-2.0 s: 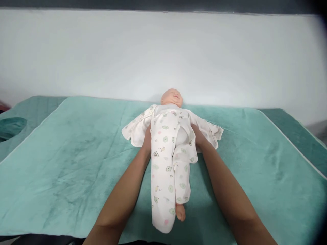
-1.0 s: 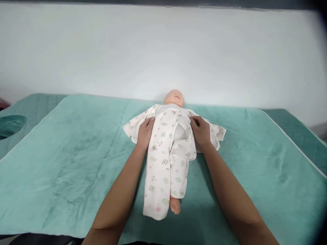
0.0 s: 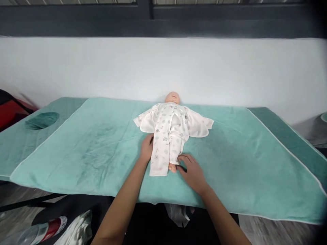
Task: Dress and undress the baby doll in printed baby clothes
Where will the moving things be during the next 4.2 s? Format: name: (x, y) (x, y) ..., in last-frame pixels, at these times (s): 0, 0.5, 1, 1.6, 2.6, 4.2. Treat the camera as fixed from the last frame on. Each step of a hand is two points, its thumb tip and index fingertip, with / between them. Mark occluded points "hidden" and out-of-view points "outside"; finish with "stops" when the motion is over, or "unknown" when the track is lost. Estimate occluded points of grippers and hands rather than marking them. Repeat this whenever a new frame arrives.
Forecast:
white printed baby pants: (168, 140) (166, 147) (165, 145) (165, 137) (172, 137) (169, 140)
left hand: (156, 138)/(159, 135) (159, 140)/(162, 135) (158, 139)/(161, 135) (160, 132)/(162, 130) (163, 134)/(164, 133) unknown
right hand: (180, 165)/(177, 161) (180, 187)/(180, 192) (174, 176)/(168, 175) (182, 135)/(178, 130) (186, 133)/(184, 137) (187, 144)/(184, 145)

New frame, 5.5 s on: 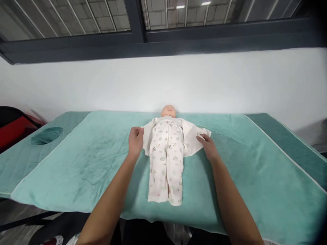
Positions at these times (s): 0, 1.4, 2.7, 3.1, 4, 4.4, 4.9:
left hand: (143, 129)/(142, 130) (128, 141)/(127, 133) (160, 145)/(163, 146) (165, 118)/(164, 118) (163, 114)/(163, 115) (165, 115)/(166, 117) (167, 114)/(166, 117)
right hand: (197, 137)/(199, 140) (193, 129)/(189, 137) (181, 134)/(183, 134) (175, 137)/(174, 128) (171, 112)/(171, 115) (168, 116)/(167, 117) (169, 120)/(164, 118)

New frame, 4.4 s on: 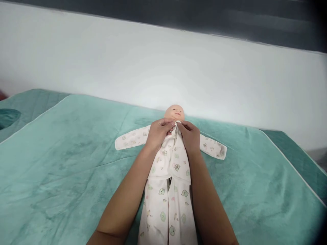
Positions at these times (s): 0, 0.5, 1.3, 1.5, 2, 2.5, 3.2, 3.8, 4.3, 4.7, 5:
left hand: (176, 123)/(176, 124) (180, 122)/(176, 124) (175, 122)/(169, 120) (175, 123)/(169, 121) (173, 124)/(165, 124) (172, 127)/(170, 123) (177, 137)/(177, 140) (175, 136)/(174, 139) (177, 133)/(176, 135) (178, 135)/(177, 135) (181, 135)/(179, 137)
right hand: (179, 123)/(177, 124) (180, 131)/(173, 126) (180, 131)/(172, 128) (180, 131)/(172, 129) (179, 132)/(173, 134) (178, 130)/(177, 124) (181, 139)/(184, 138) (181, 141)/(185, 146) (182, 136)/(182, 139) (182, 136)/(181, 140) (177, 138)/(181, 134)

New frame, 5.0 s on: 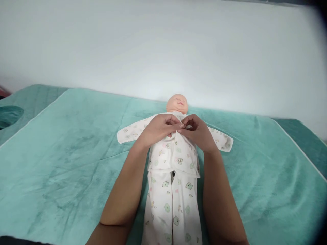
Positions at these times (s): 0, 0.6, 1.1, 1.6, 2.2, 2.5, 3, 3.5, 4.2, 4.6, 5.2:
left hand: (184, 126)/(182, 129) (178, 125)/(181, 126) (180, 125)/(183, 121) (176, 126)/(179, 123) (173, 141)/(176, 142) (176, 148)/(174, 149) (177, 150)/(173, 154) (177, 150)/(172, 154) (177, 151)/(171, 154) (174, 148)/(172, 153) (175, 147)/(174, 150)
right hand: (180, 130)/(184, 126) (179, 130)/(184, 125) (180, 130)/(184, 127) (181, 124)/(183, 126) (174, 150)/(178, 149) (179, 150)/(183, 150) (182, 147)/(184, 151) (182, 146)/(182, 152) (176, 152)/(182, 152) (175, 151)/(179, 143) (177, 150)/(180, 149)

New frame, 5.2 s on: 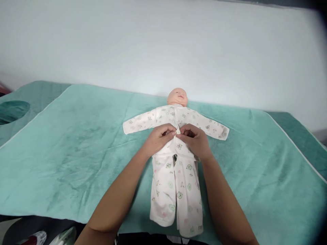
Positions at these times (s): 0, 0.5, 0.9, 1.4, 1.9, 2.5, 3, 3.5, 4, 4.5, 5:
left hand: (176, 132)/(176, 136) (176, 132)/(177, 133) (177, 134)/(181, 132) (176, 132)/(179, 132) (169, 126)/(171, 121) (140, 122)/(138, 118) (124, 119)/(124, 120) (140, 119)/(139, 112) (168, 136)/(174, 122) (170, 157)/(172, 150) (169, 164)/(170, 164)
right hand: (178, 135)/(180, 135) (178, 135)/(179, 137) (179, 134)/(179, 137) (180, 132)/(180, 135) (190, 125)/(189, 122) (214, 123)/(218, 122) (225, 124)/(225, 128) (213, 119)/(213, 115) (193, 122)/(189, 114) (185, 156)/(185, 149) (195, 158)/(189, 154)

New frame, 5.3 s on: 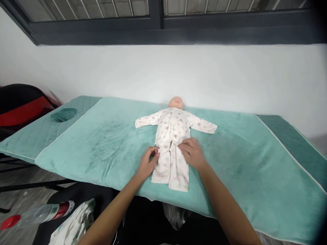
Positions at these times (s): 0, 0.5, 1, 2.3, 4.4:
crumpled bundle of baby clothes: (74, 224) (74, 224) (74, 224) hidden (89, 168)
left hand: (158, 153)/(160, 151) (161, 183)/(167, 175) (157, 192)/(163, 188) (142, 125)/(142, 119) (82, 184)/(65, 177)
right hand: (183, 146)/(178, 148) (179, 190)/(180, 188) (175, 199)/(175, 199) (207, 129)/(204, 128) (152, 163)/(161, 132)

